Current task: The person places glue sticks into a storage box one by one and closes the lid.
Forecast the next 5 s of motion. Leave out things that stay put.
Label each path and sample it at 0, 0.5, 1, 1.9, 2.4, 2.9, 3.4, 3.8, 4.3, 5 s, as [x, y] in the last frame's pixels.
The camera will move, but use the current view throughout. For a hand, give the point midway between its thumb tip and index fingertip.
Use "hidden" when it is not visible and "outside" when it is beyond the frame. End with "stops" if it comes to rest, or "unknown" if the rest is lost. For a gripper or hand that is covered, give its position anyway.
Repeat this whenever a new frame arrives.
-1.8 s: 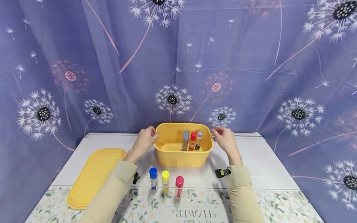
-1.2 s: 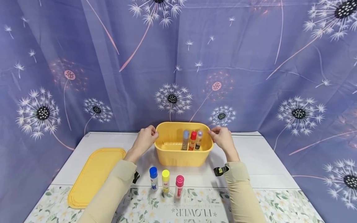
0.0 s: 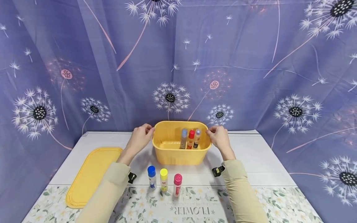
glue stick with dark blue cap: [152, 177] [152, 177] [152, 177] [152, 177] [152, 177] [152, 178] [152, 177] [152, 174] [153, 153] [163, 137]
left hand: [155, 129] [152, 135] [156, 144] [158, 162] [156, 170] [156, 172] [156, 172] [155, 167] [156, 146] [166, 125]

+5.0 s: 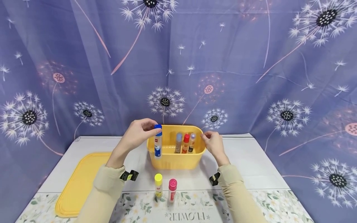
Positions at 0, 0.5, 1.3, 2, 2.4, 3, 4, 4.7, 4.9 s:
glue stick with dark blue cap: [158, 141] [164, 133] [167, 137] [167, 140] [170, 141] stops
left hand: [161, 129] [166, 123] [169, 129] [171, 133] [173, 135] [174, 137] [174, 137] [176, 134] [176, 129]

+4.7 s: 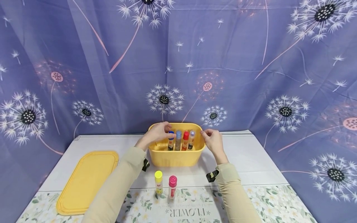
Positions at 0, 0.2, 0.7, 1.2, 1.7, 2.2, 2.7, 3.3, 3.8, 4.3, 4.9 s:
glue stick with yellow cap: [159, 183] [159, 183] [159, 183] [159, 183] [159, 183] [159, 183] [159, 183] [158, 182] [158, 180] [157, 164] [160, 136]
left hand: [175, 132] [175, 127] [171, 127] [165, 145] [158, 160] [160, 171] [163, 177] [164, 179] [162, 175] [161, 161] [164, 130]

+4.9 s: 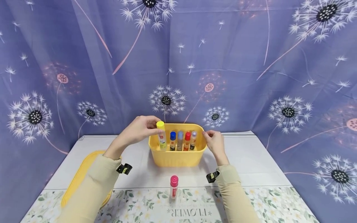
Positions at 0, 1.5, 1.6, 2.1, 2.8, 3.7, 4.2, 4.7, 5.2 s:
glue stick with yellow cap: [162, 136] [164, 139] stops
left hand: [165, 130] [167, 134] [167, 135] [168, 136] [168, 137] [169, 137] [170, 137] [170, 137] [172, 131]

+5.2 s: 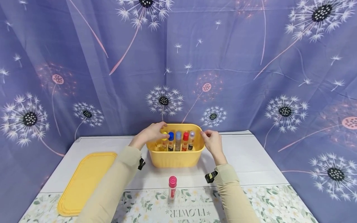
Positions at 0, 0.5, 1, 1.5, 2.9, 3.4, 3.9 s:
glue stick with pink cap: [172, 188] [172, 188] [172, 188] [172, 188] [172, 187] [171, 182] [168, 178]
left hand: [170, 131] [167, 132] [168, 156] [178, 177] [177, 185] [175, 179] [173, 175]

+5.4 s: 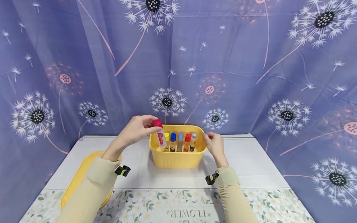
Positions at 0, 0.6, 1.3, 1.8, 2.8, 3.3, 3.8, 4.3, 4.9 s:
glue stick with pink cap: [160, 133] [158, 131] [158, 134] [159, 136] [160, 139] [160, 140] stops
left hand: [163, 128] [161, 124] [162, 128] [163, 130] [164, 134] [163, 136] [164, 137] stops

